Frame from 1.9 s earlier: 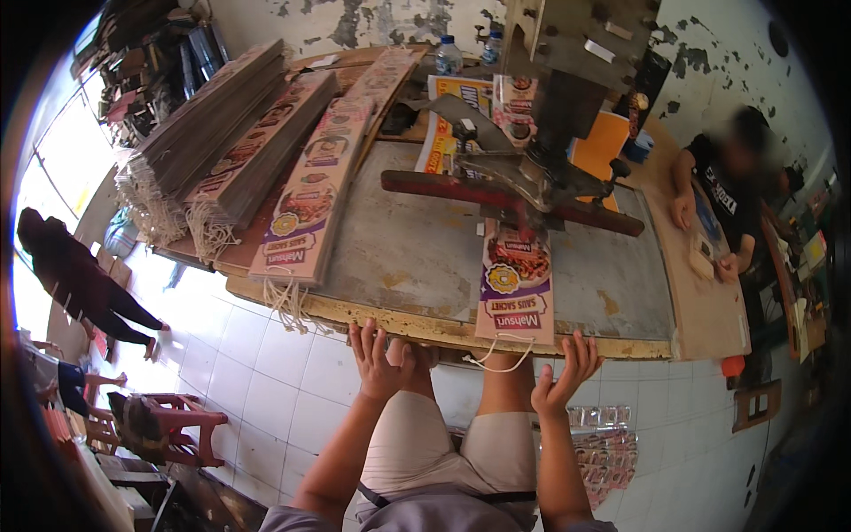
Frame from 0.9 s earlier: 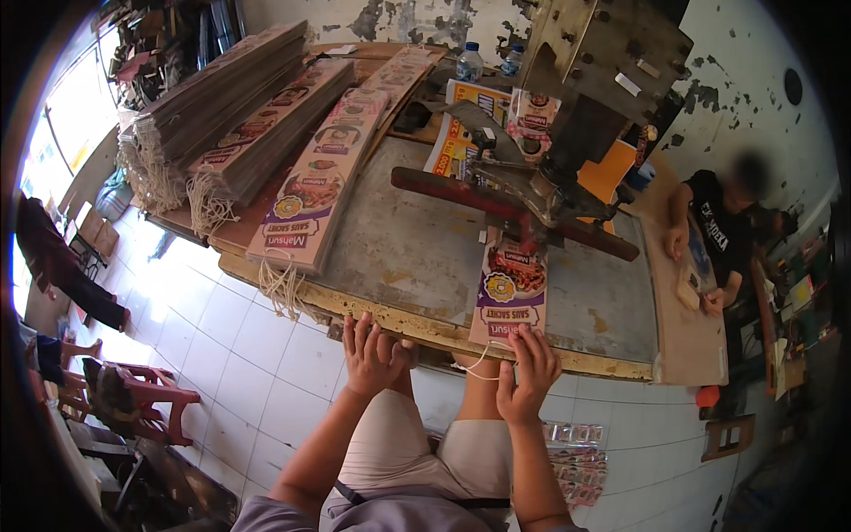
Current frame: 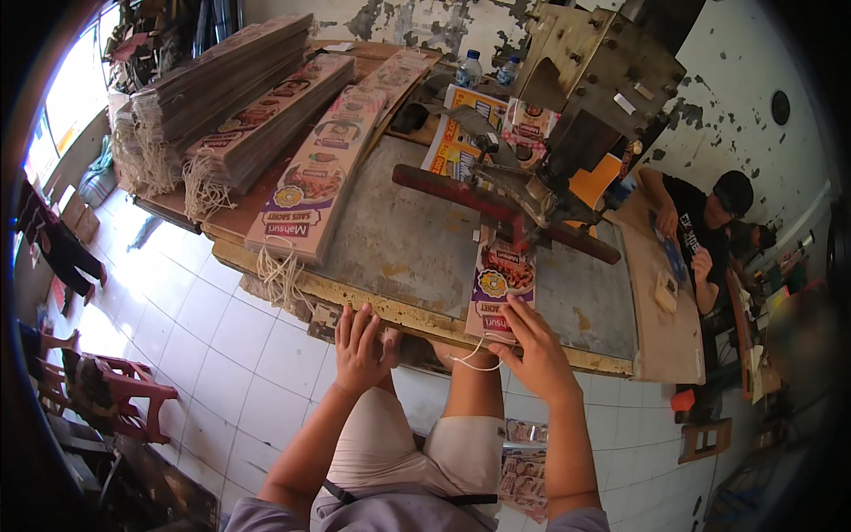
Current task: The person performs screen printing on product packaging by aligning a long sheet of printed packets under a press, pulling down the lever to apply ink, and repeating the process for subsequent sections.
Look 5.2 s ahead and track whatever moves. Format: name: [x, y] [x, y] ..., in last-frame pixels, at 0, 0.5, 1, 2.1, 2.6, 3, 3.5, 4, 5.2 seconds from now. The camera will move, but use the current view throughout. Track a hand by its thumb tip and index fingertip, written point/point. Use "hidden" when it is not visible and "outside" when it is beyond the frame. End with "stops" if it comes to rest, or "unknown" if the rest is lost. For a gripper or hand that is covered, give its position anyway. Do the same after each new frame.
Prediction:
long printed sauce-sachet hanger strip: [507, 255] [509, 255] [516, 257] [659, 490] [555, 465] [552, 464] [580, 459] stops
long printed sauce-sachet hanger strip: [319, 162] [319, 162] [319, 162] [319, 162] [324, 160] [322, 146] [355, 270] [440, 375] [484, 369]
left hand: [386, 341]/[373, 315] [387, 337]/[373, 313] [385, 338]/[372, 310] [277, 262]/[272, 234] [286, 254]/[286, 224] [273, 206]/[277, 189] [364, 428]/[388, 410] [418, 462]/[435, 432] [473, 323]/[478, 281]
right hand: [492, 348]/[507, 307] [491, 347]/[505, 293] [500, 364]/[510, 306] [719, 525]/[724, 521] [540, 487]/[542, 488] [557, 442]/[557, 438] [442, 346]/[392, 343] [499, 444]/[499, 394] [505, 438]/[527, 398]

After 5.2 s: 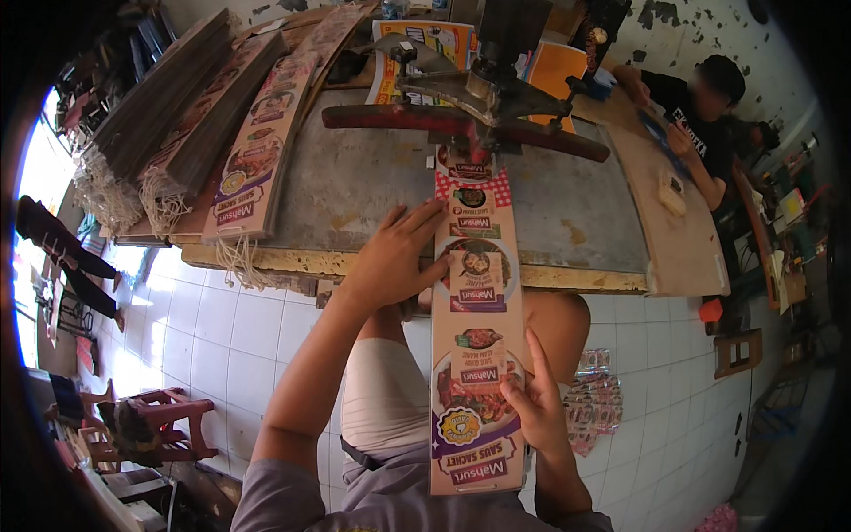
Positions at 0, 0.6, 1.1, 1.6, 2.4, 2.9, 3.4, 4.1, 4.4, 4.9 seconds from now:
small wooden block: [672, 193] [672, 193] [672, 193] [672, 193] [672, 193] [672, 191] [557, 243] [474, 178] stops
right hand: [506, 383]/[527, 332] [502, 390]/[526, 336] [539, 339]/[547, 314] [505, 250]/[512, 216] [659, 216]/[674, 198] [673, 209]/[674, 190] [568, 294]/[565, 259] [477, 208]/[470, 183] [477, 210]/[471, 184] [475, 208]/[477, 186]

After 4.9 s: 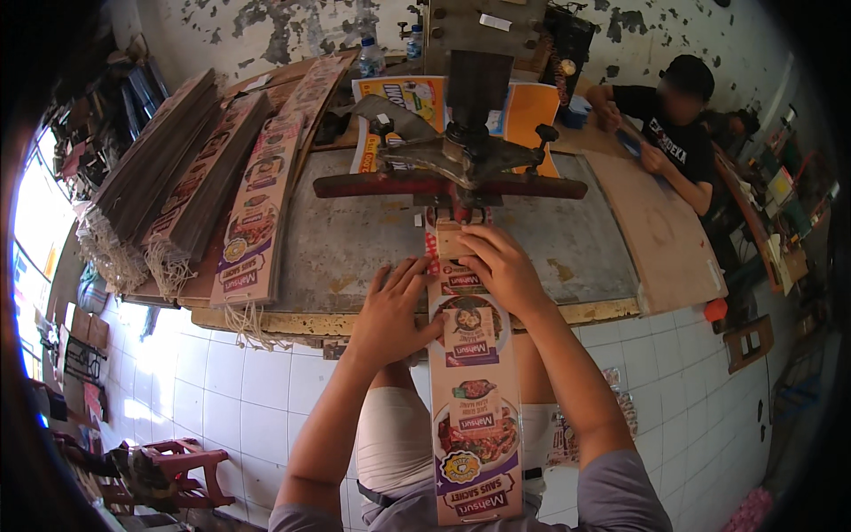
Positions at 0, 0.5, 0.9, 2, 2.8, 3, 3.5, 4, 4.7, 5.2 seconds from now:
small wooden block: [457, 235] [457, 237] [457, 240] [578, 269] [656, 202] stops
left hand: [440, 316]/[429, 277] [431, 291]/[417, 261] [432, 280]/[424, 242] [367, 366]/[348, 332] [377, 364]/[344, 336] [379, 360]/[349, 334] [375, 352]/[348, 334] [374, 352]/[348, 335] unknown
right hand: [464, 261]/[463, 239] [467, 261]/[464, 240] [467, 261]/[463, 239] [572, 307]/[573, 278] [656, 215]/[657, 200] [643, 226]/[648, 210] [568, 323]/[566, 298] [566, 329]/[568, 302] unknown

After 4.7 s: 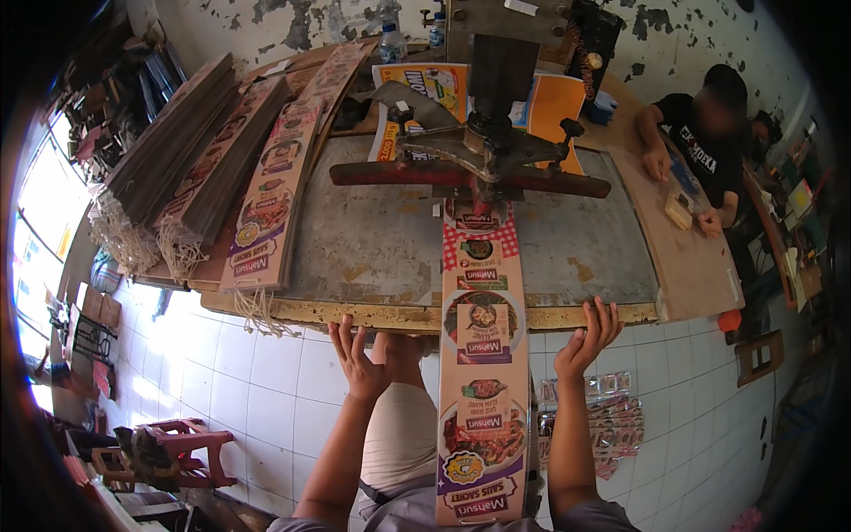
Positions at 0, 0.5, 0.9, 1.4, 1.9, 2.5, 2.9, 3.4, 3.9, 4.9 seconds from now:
long printed sauce-sachet hanger strip: [483, 352] [483, 352] [483, 352] [483, 352] [483, 352] [483, 352] [483, 352] [483, 352] [483, 352] [486, 295]

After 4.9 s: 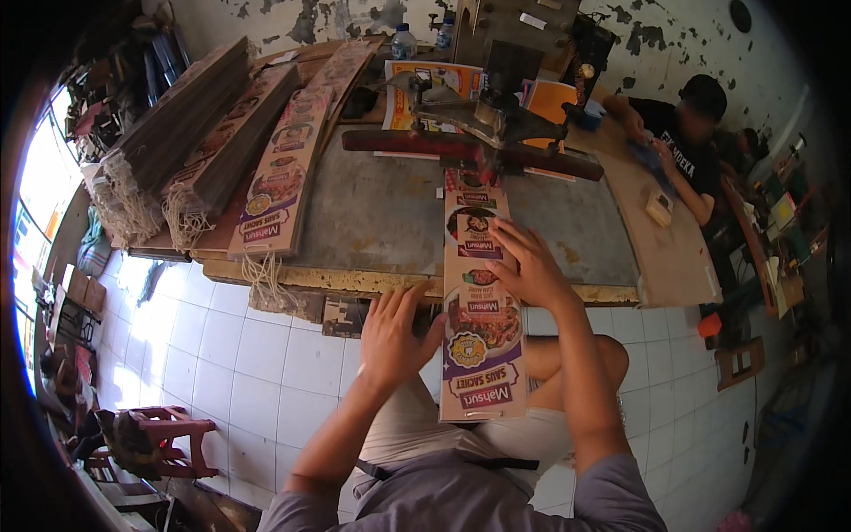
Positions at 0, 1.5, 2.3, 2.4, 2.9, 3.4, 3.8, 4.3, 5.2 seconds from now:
long printed sauce-sachet hanger strip: [480, 273] [476, 295] stops
small wooden block: [660, 209] [660, 209] [660, 209] [660, 209] [660, 209] [660, 209] [659, 207] [650, 213] [477, 205]
left hand: [440, 321]/[429, 283] [449, 328]/[446, 282] [452, 328]/[445, 282] [449, 328]/[445, 281] [454, 328]/[445, 282] [447, 328]/[443, 280] [451, 320]/[448, 277] stops
right hand: [492, 264]/[492, 228] [504, 300]/[509, 265] [504, 301]/[510, 264] [504, 301]/[510, 265] [504, 302]/[510, 264] [519, 295]/[525, 259] [656, 222]/[664, 205] [652, 226]/[655, 212] [485, 245]/[480, 220]

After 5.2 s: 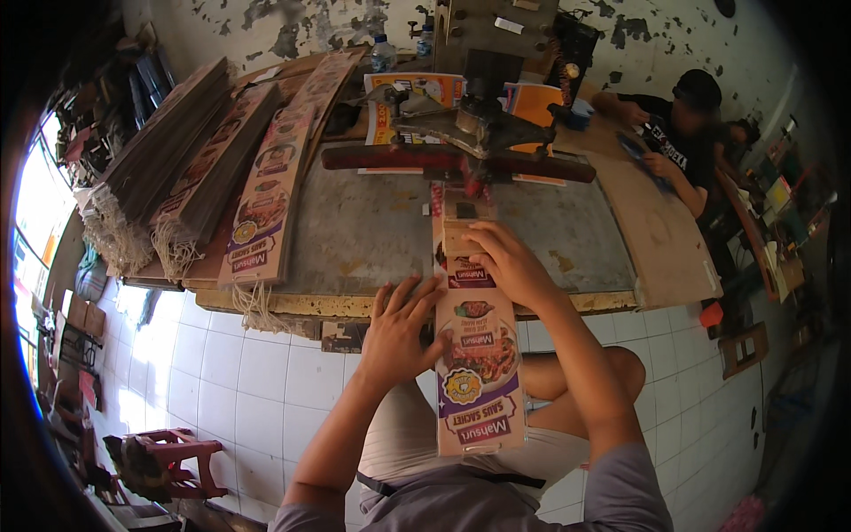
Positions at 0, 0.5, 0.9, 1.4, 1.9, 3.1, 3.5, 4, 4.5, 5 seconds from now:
small wooden block: [464, 223] [462, 225] [462, 222] [463, 221] [468, 222] [651, 202] stops
left hand: [445, 333]/[439, 292] [444, 335]/[438, 293] [444, 337]/[438, 294] [445, 337]/[439, 294] [444, 338]/[438, 294] [400, 369]/[378, 327] [402, 365]/[379, 325] [400, 355]/[380, 323] [400, 346]/[380, 324] [400, 346]/[381, 324]
right hand: [476, 260]/[469, 236] [474, 253]/[468, 229] [473, 252]/[472, 230] [474, 253]/[472, 232] [477, 254]/[475, 232] [654, 211]/[656, 201] [653, 213]/[656, 200] [589, 269]/[592, 252] [581, 314]/[581, 288] [580, 316]/[582, 290]

